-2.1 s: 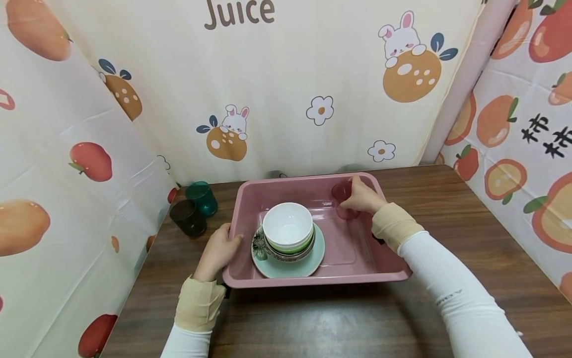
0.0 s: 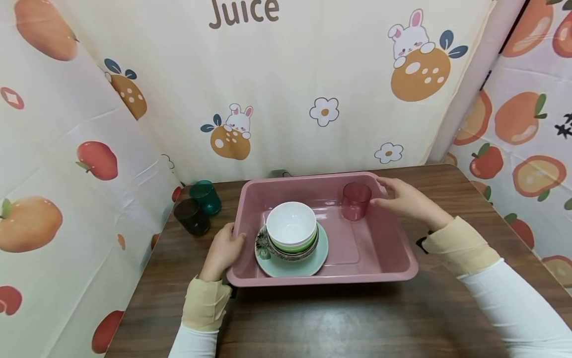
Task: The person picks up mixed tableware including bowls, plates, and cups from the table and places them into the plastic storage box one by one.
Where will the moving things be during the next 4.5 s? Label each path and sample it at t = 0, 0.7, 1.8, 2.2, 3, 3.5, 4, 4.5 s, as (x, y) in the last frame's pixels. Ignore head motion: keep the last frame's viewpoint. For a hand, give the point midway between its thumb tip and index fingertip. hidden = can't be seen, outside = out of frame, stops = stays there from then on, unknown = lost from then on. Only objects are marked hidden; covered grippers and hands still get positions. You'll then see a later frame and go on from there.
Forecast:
left hand: (240, 229) (239, 230) (211, 211) (177, 201) (182, 213) (185, 214) (180, 212) (182, 208)
right hand: (375, 189) (387, 220) stops

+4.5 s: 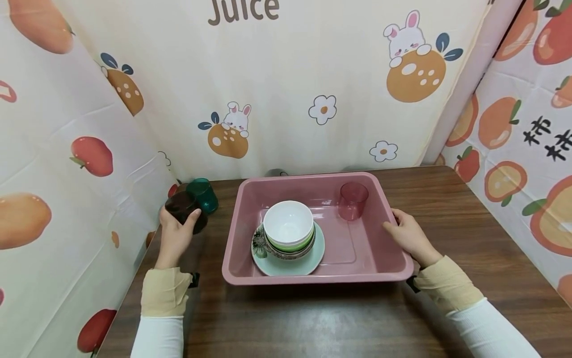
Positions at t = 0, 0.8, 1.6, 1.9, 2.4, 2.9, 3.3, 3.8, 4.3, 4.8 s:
translucent dark brown cup: (186, 213) (230, 198) (289, 212) (294, 214) (298, 216) (310, 223) (316, 227) (317, 225) (328, 213) (352, 197)
left hand: (179, 205) (228, 191) (292, 205) (296, 207) (301, 212) (314, 221) (319, 226) (321, 226) (298, 214) (244, 203)
right hand: (385, 218) (385, 218) (384, 216) (387, 204) (381, 183) (330, 210) (316, 220) (313, 223) (326, 210) (354, 191)

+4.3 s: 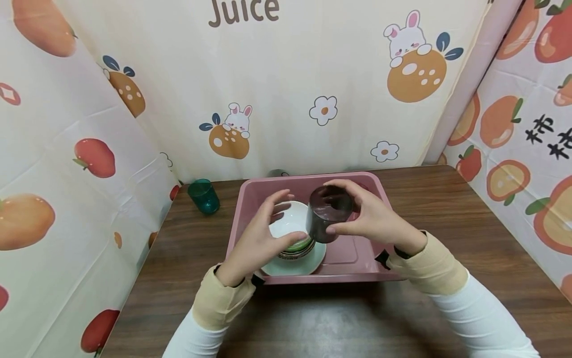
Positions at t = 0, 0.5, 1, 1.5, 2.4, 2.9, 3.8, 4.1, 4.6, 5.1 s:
translucent dark brown cup: (329, 213) (353, 197) (371, 198) (374, 201) (368, 212) (363, 217) (360, 221) stops
left hand: (299, 214) (245, 203) (231, 217) (238, 228) stops
right hand: (327, 209) (355, 190) (372, 191) (374, 194) (368, 210) (366, 213) (365, 217) (365, 217) (368, 215) (381, 199)

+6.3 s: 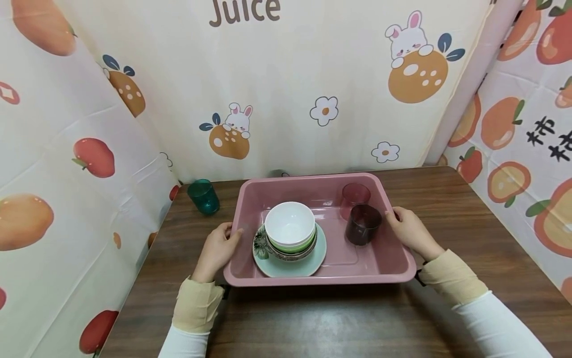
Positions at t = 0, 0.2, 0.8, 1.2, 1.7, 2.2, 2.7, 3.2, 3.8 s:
translucent teal cup: (204, 197) (204, 197) (204, 197) (204, 197) (203, 197) (203, 196) (205, 196) (210, 183) (236, 176)
left hand: (237, 228) (229, 220) (195, 190) (197, 192) (195, 196) (196, 190) (199, 189) (204, 174) (231, 165)

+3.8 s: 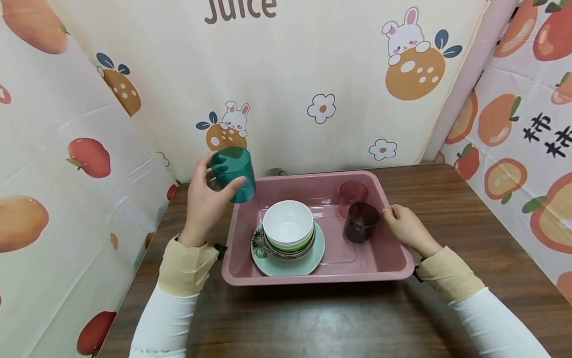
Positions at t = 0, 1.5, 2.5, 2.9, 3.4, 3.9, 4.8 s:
translucent teal cup: (233, 175) (308, 221) (319, 227) (320, 226) (333, 220) (358, 209) (374, 226)
left hand: (228, 164) (308, 214) (319, 222) (322, 222) (312, 219) (268, 207) (236, 220)
right hand: (386, 214) (392, 180) (326, 223) (322, 226) (335, 218) (360, 204) (374, 224)

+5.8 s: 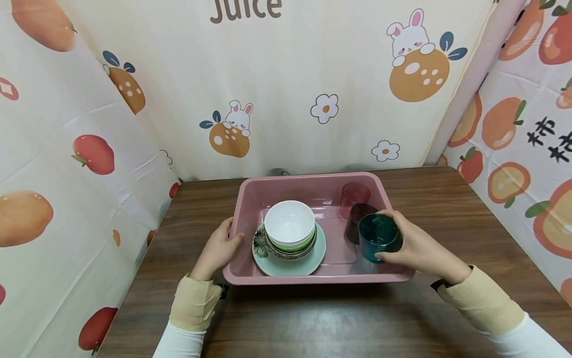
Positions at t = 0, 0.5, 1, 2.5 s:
translucent teal cup: (377, 238) (375, 246) (373, 251) (369, 254)
right hand: (377, 238) (375, 244) (372, 250) (373, 252)

